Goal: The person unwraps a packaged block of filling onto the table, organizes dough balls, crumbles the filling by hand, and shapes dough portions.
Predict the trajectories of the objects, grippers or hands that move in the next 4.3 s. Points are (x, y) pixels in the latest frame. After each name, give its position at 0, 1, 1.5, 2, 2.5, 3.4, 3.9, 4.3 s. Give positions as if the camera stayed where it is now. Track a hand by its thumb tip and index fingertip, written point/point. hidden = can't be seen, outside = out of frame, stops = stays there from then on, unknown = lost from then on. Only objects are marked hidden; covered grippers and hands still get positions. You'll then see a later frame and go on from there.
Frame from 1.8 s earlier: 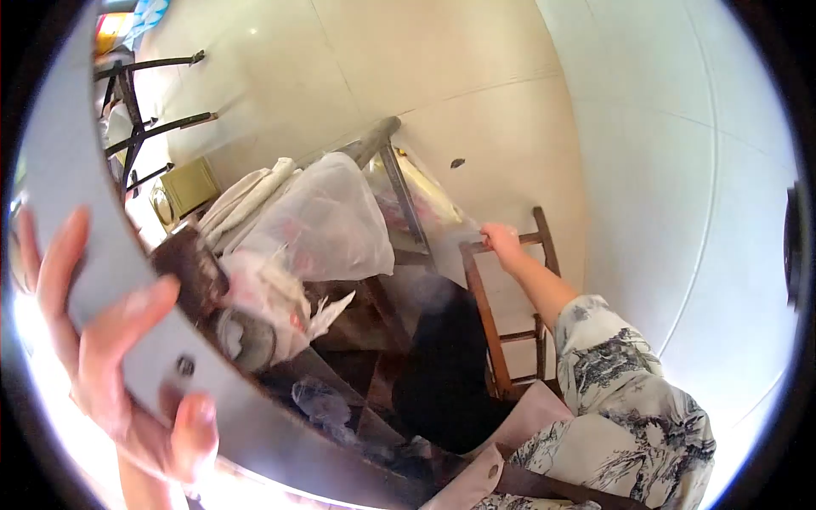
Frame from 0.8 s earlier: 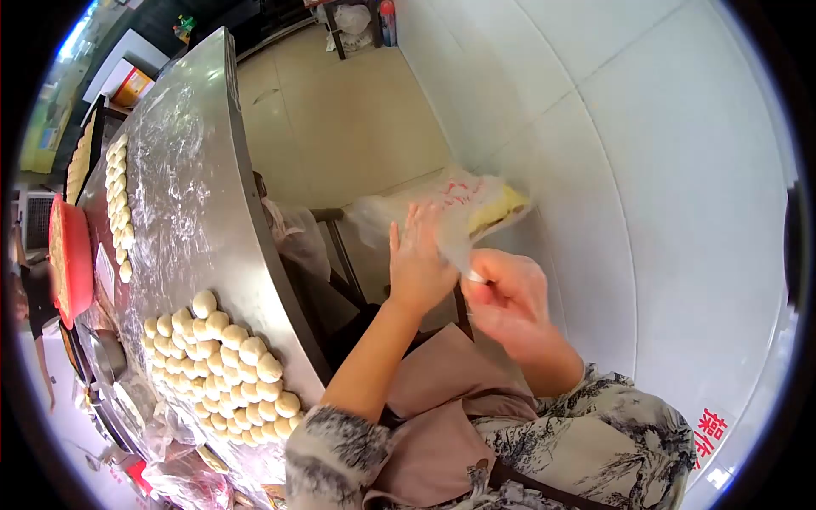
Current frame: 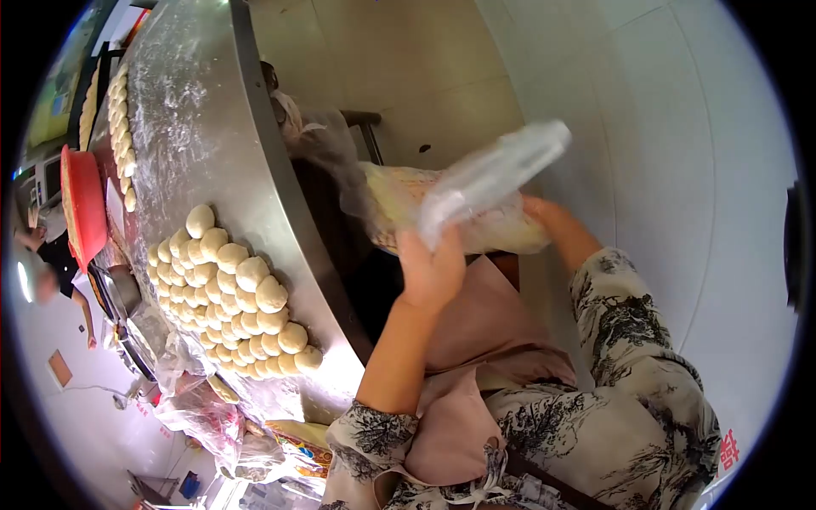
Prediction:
plastic bag containing a yellow packet: (456, 208) (442, 199) (391, 219) (323, 232) hidden hidden hidden hidden
left hand: (451, 220)/(453, 217) (364, 356)/(339, 348) (365, 347)/(284, 368) (371, 338)/(286, 342) unknown
right hand: (496, 180)/(483, 193) (413, 229)/(417, 232) (365, 267)/(360, 263) (326, 272)/(326, 271) (340, 253)/(341, 253) (358, 242)/(358, 234) (325, 296)/(322, 284) (295, 323)/(291, 310)

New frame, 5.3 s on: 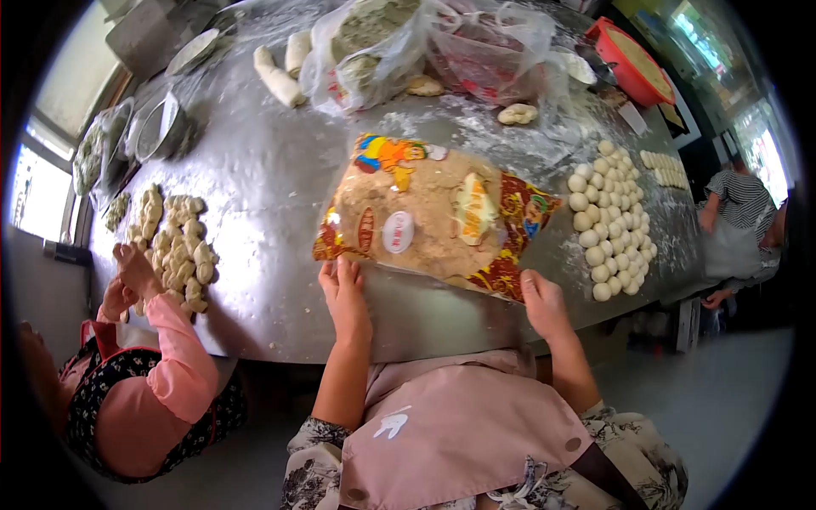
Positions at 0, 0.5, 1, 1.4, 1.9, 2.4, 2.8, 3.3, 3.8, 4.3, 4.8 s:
red and yellow printed package of meat floss: (431, 217) (424, 224) (430, 220) (432, 221) (440, 225) (440, 225) (440, 225) (440, 225) (434, 223) (416, 239) (369, 246)
clear plastic bag with red lettering: (556, 108) (556, 108) (552, 86) (579, 74) (454, 128) (452, 112) (454, 126) (450, 120) (457, 124) stops
left hand: (338, 258)/(331, 258) (385, 273)/(361, 255) (396, 274)/(372, 259) (395, 272)/(372, 253) (382, 275)/(345, 252) (464, 140)/(466, 132) (411, 139)/(400, 119) (442, 140)/(429, 140) (334, 194)/(327, 212) (322, 224)/(318, 234) (369, 357)/(338, 327)
right hand: (521, 274)/(517, 283) (536, 236)/(529, 231) (546, 108)/(561, 100) (593, 65)/(598, 69) (497, 120)/(492, 117) (472, 89)/(453, 107) (505, 109)/(491, 121) (470, 165)/(470, 164) (522, 223)/(526, 206) (496, 224)/(510, 226) (447, 295)/(459, 279)

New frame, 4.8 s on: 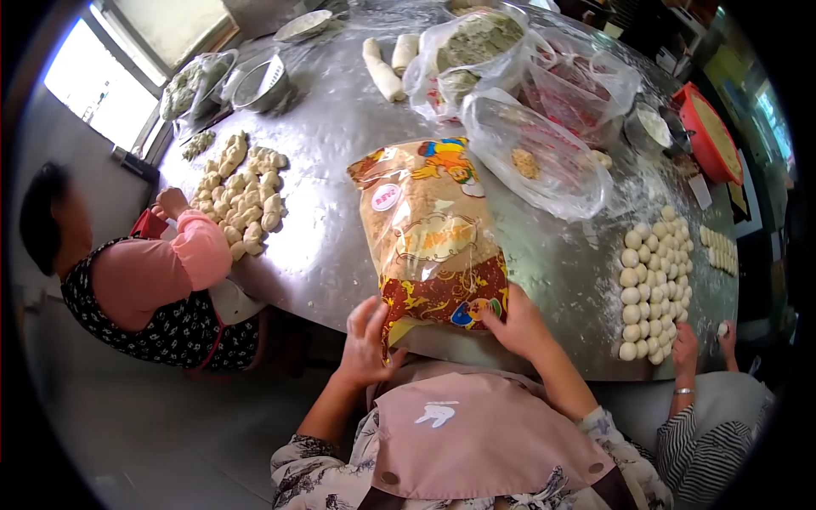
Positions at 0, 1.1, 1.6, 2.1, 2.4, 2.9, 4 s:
red and yellow printed package of meat floss: (431, 240) (409, 171) (460, 205) (492, 242) (493, 235) (496, 202) (550, 225)
left hand: (398, 339)/(381, 300) (261, 82)/(300, 111) (575, 313)/(535, 309) (453, 156)/(438, 107) (463, 135)/(472, 129) (431, 114)/(442, 126) (496, 120)/(518, 115)
right hand: (487, 303)/(502, 294) (657, 117)/(632, 137) (461, 57)/(477, 79) (457, 127)/(459, 142) (474, 120)/(473, 120) (584, 286)/(592, 248) (689, 269)/(659, 242)

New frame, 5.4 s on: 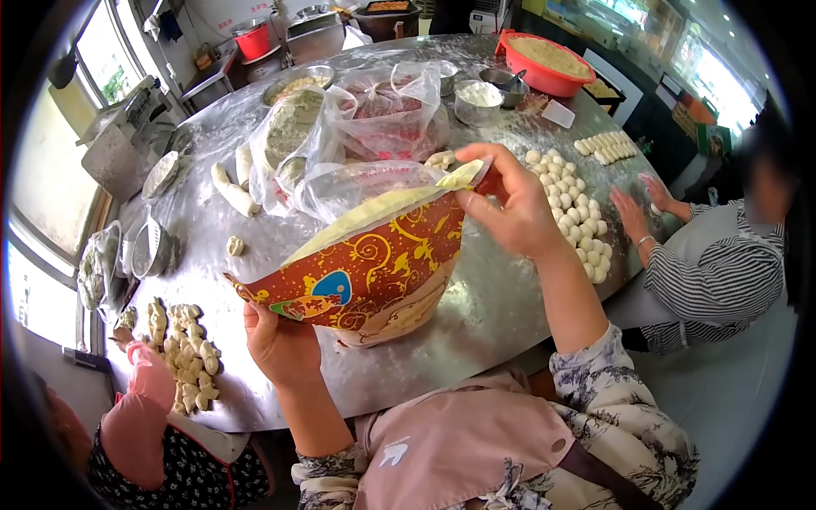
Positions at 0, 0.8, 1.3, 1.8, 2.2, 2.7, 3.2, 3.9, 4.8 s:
red and yellow printed package of meat floss: (376, 265) (362, 270) (349, 264) (307, 297) (268, 333) (265, 339) (284, 331) (299, 330) (297, 336)
left hand: (251, 301)/(260, 282) (253, 306)/(261, 283) (233, 288)/(239, 274) (233, 291)/(247, 286) (233, 293)/(244, 292) (240, 298)/(245, 308) (258, 292)/(256, 296) (288, 294)/(290, 296) (323, 289)/(313, 299)
right hand: (460, 194)/(459, 173) (474, 175)/(454, 168) (464, 137)/(452, 154) (343, 180)/(350, 146) (198, 297)/(218, 279) (220, 306)/(236, 296) (242, 287)/(264, 302) (264, 298)/(297, 279) (292, 287)/(327, 304)

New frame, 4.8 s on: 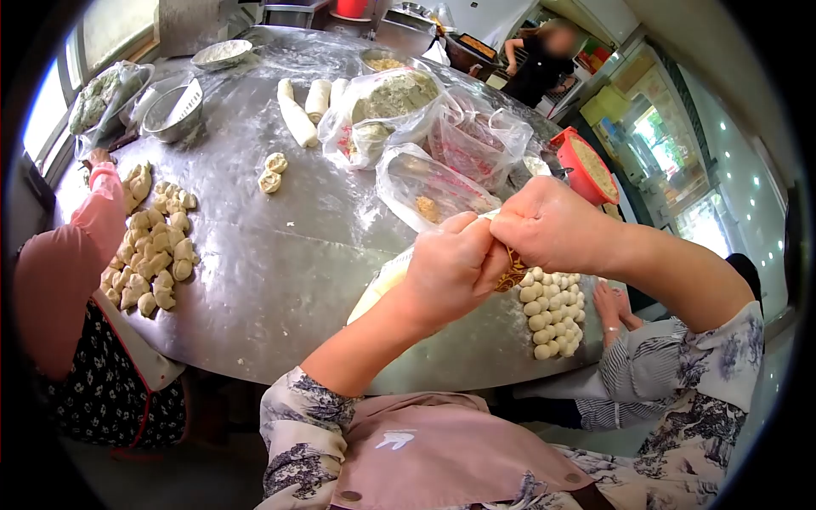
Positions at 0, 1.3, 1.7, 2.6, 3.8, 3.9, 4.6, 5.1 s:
red and yellow printed package of meat floss: (440, 274) (504, 243) (501, 221) (572, 212) (472, 269) (465, 281) (498, 265) (492, 194)
left hand: (497, 243)/(487, 246) (514, 263)/(499, 259) (496, 268)/(496, 262) (478, 227)/(469, 236) (488, 374)/(480, 338) (494, 405)/(493, 366) (489, 352)/(487, 322) (442, 194)/(441, 192)
right hand: (496, 226)/(519, 255) (519, 253)/(535, 276) (522, 259)/(537, 258) (563, 158)/(565, 168) (549, 248)/(551, 208) (533, 246)/(522, 198) (551, 237)/(541, 237) (503, 199)/(501, 187)

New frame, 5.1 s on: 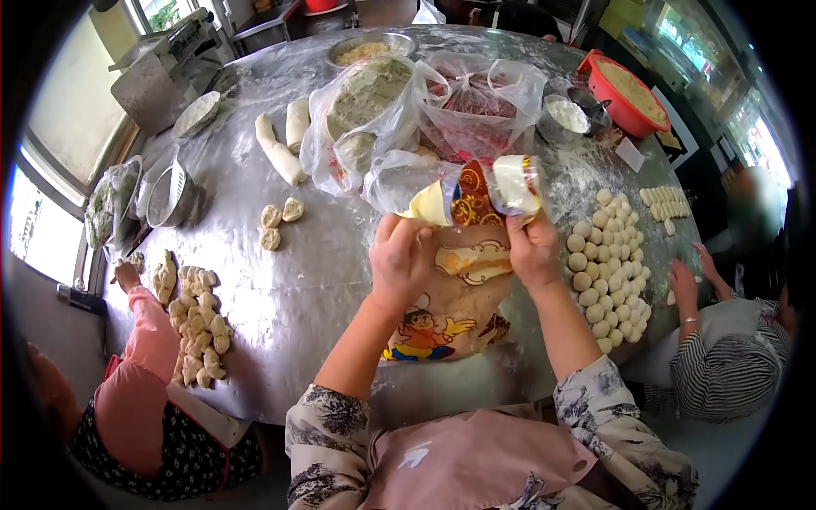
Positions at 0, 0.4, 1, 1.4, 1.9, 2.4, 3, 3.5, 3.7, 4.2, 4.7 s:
red and yellow printed package of meat floss: (456, 265) (457, 251) (464, 245) (474, 252) (474, 252) (474, 252) (468, 279) (520, 326) (520, 290) (523, 330) (551, 331)
clear plastic bag with red lettering: (405, 181) (405, 181) (405, 181) (454, 166) (458, 203) (450, 242) (450, 256) (459, 254) (455, 271) (451, 292) (469, 292)
left hand: (427, 230)/(424, 229) (434, 196)/(429, 194) (405, 183)/(383, 163) (412, 162)/(417, 160) (408, 198)/(413, 195) (373, 288)/(374, 303) (404, 362)/(378, 332) (407, 339)/(399, 307) (356, 222)/(369, 219) (401, 278)/(379, 270) (387, 289)/(396, 270)
right hand: (511, 212)/(506, 193) (484, 211)/(477, 199) (518, 211)/(524, 188) (529, 181)/(523, 180) (525, 251)/(539, 246) (522, 286)/(529, 284) (503, 327)/(496, 328) (571, 255)/(552, 259) (606, 187)/(599, 203) (585, 236)/(577, 241) (599, 250)/(592, 233)

